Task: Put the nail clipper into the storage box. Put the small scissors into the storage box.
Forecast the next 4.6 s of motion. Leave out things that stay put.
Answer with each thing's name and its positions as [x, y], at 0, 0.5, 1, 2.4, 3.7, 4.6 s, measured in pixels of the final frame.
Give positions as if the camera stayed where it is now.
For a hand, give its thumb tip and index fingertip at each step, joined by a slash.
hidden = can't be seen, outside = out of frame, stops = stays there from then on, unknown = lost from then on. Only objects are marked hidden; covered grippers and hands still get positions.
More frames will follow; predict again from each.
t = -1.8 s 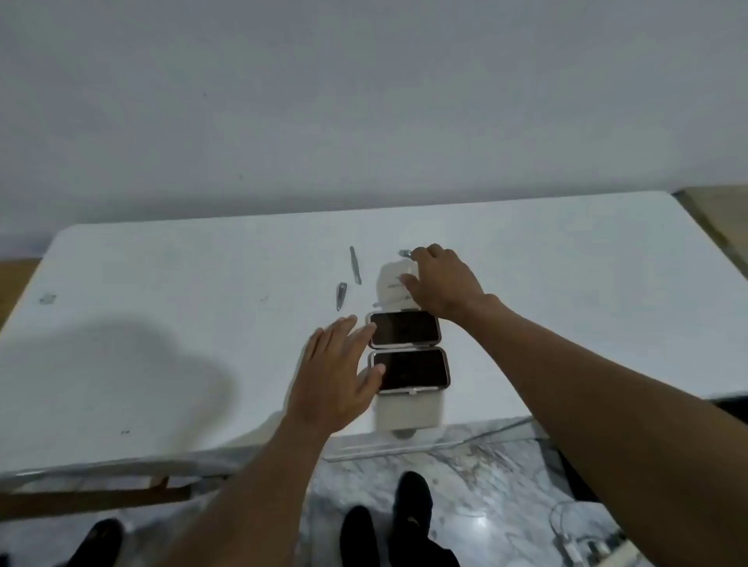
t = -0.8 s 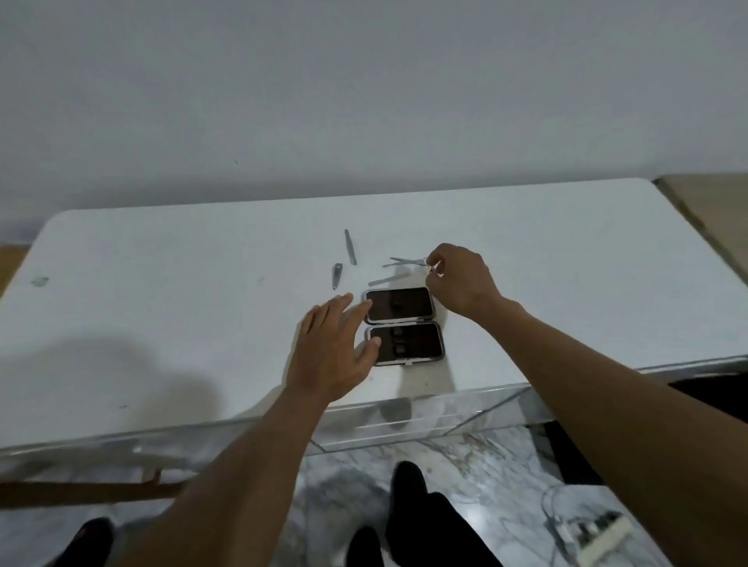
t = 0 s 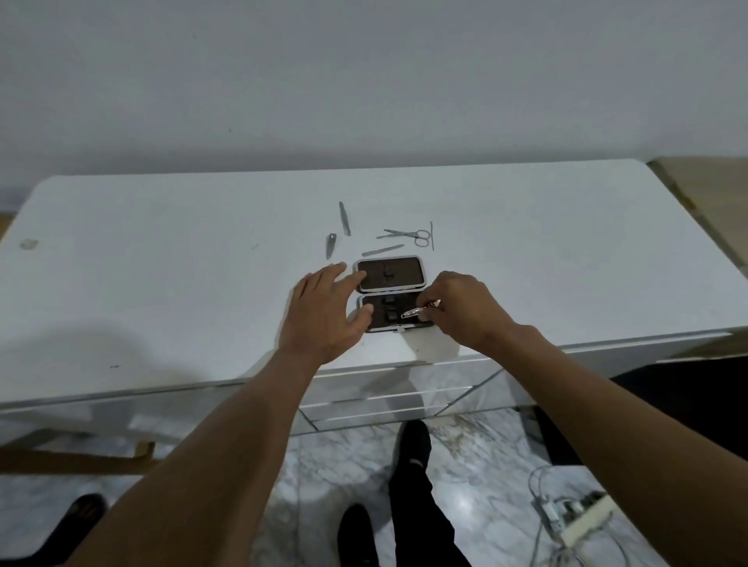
large silver nail clipper: [416, 311] [414, 314] [402, 316] [393, 316] stops
small silver nail clipper: [331, 246] [331, 246] [331, 246] [331, 246] [414, 276] [405, 296]
right hand: [422, 309]/[417, 306] [424, 311]/[421, 315] [416, 311]/[409, 312] [352, 237]/[339, 227] [425, 276]/[418, 277] [419, 292]/[409, 292]

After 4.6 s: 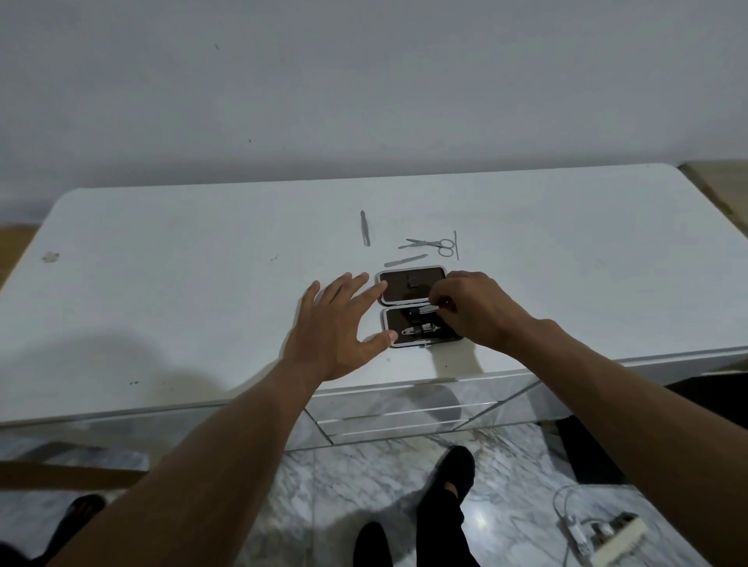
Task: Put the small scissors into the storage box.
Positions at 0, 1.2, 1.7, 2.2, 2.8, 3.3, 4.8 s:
small silver nail clipper: [431, 309] [412, 314] stops
small scissors: [431, 246] [431, 246] [431, 246] [432, 242] [448, 228] [449, 293] [424, 320]
right hand: [447, 304]/[435, 304] [425, 311]/[422, 308] [454, 248]/[451, 258] [451, 244]/[452, 243] [484, 228]/[477, 231] [472, 291]/[474, 291] [454, 308]/[457, 308]

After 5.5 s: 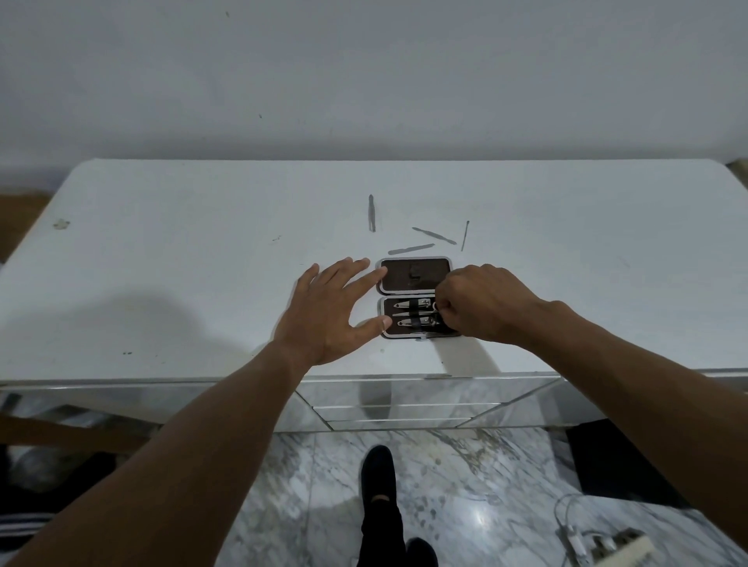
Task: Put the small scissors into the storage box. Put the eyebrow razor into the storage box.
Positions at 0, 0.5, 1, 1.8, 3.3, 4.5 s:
tapered metal eyebrow tool: [372, 213] [372, 213] [372, 213] [366, 201] [446, 272] [424, 274]
right hand: [450, 302]/[454, 305] [452, 301]/[455, 308] [421, 240]/[423, 247] [383, 208]/[381, 203] [474, 269]/[462, 271] [451, 267]/[442, 274]

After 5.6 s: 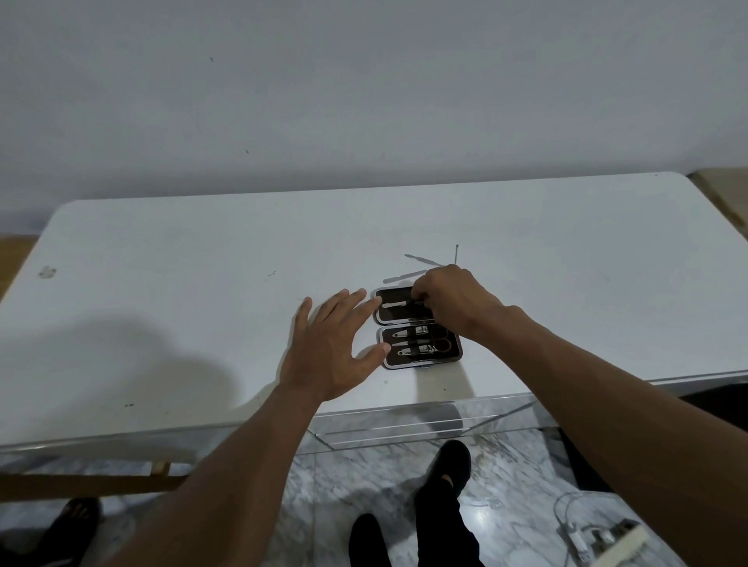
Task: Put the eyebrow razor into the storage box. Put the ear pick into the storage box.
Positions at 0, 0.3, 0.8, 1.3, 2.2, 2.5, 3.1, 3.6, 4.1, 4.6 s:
slim metal cuticle pusher: [425, 261] [425, 261] [425, 261] [421, 260] [447, 301] [438, 296] [431, 290] [409, 294] stops
right hand: [436, 296]/[417, 299] [433, 295]/[415, 296] [443, 267]/[432, 272] [441, 258]/[436, 258] [465, 297]/[449, 301] [466, 286]/[450, 289] [459, 279]/[438, 283] [437, 285]/[423, 291] [427, 265]/[426, 273] [415, 263]/[411, 265]

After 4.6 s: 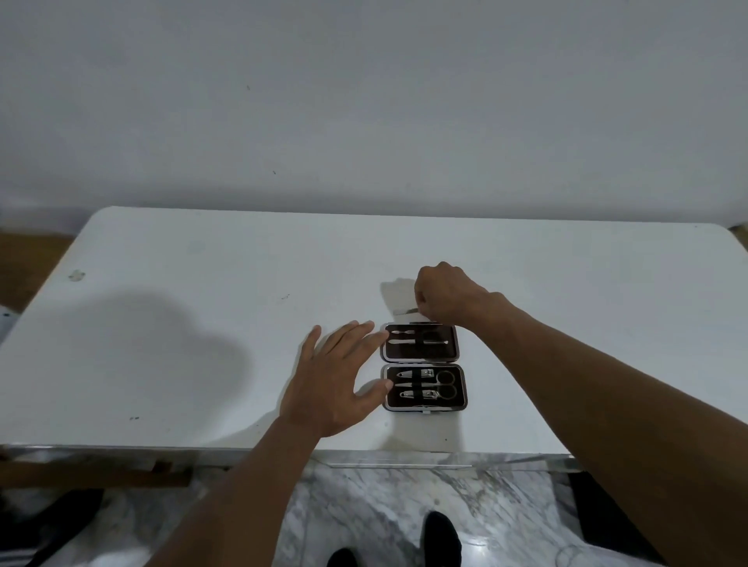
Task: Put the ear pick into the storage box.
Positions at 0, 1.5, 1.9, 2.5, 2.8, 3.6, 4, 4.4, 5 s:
flat metal nail file: [416, 310] [446, 354] [443, 356] [444, 353] [443, 353] [442, 355] [443, 354] [444, 353] [431, 356]
right hand: [429, 300]/[424, 301] [472, 342]/[455, 345] [469, 347]/[452, 347] [469, 347]/[451, 348] [469, 341]/[448, 342] [463, 348]/[452, 352] [468, 344]/[448, 347] [464, 345]/[447, 345] [452, 345]/[436, 348]

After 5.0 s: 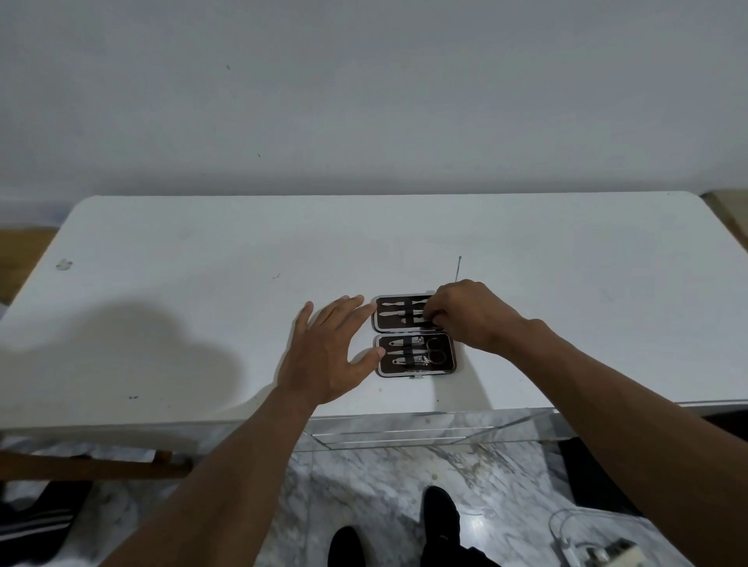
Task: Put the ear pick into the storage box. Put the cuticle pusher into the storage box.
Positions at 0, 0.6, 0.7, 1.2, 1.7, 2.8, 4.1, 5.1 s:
flat metal nail file: [421, 324] [416, 324] [416, 324] [412, 321] [407, 321] stops
thin metal ear pick: [458, 270] [458, 270] [458, 270] [458, 270] [458, 270] [459, 259] hidden [426, 300]
right hand: [441, 313]/[426, 317] [445, 315]/[435, 325] [445, 316]/[440, 327] [439, 315]/[427, 323] [440, 311]/[433, 320] [467, 286]/[458, 294] [455, 272]/[458, 277] [444, 301]/[437, 300]

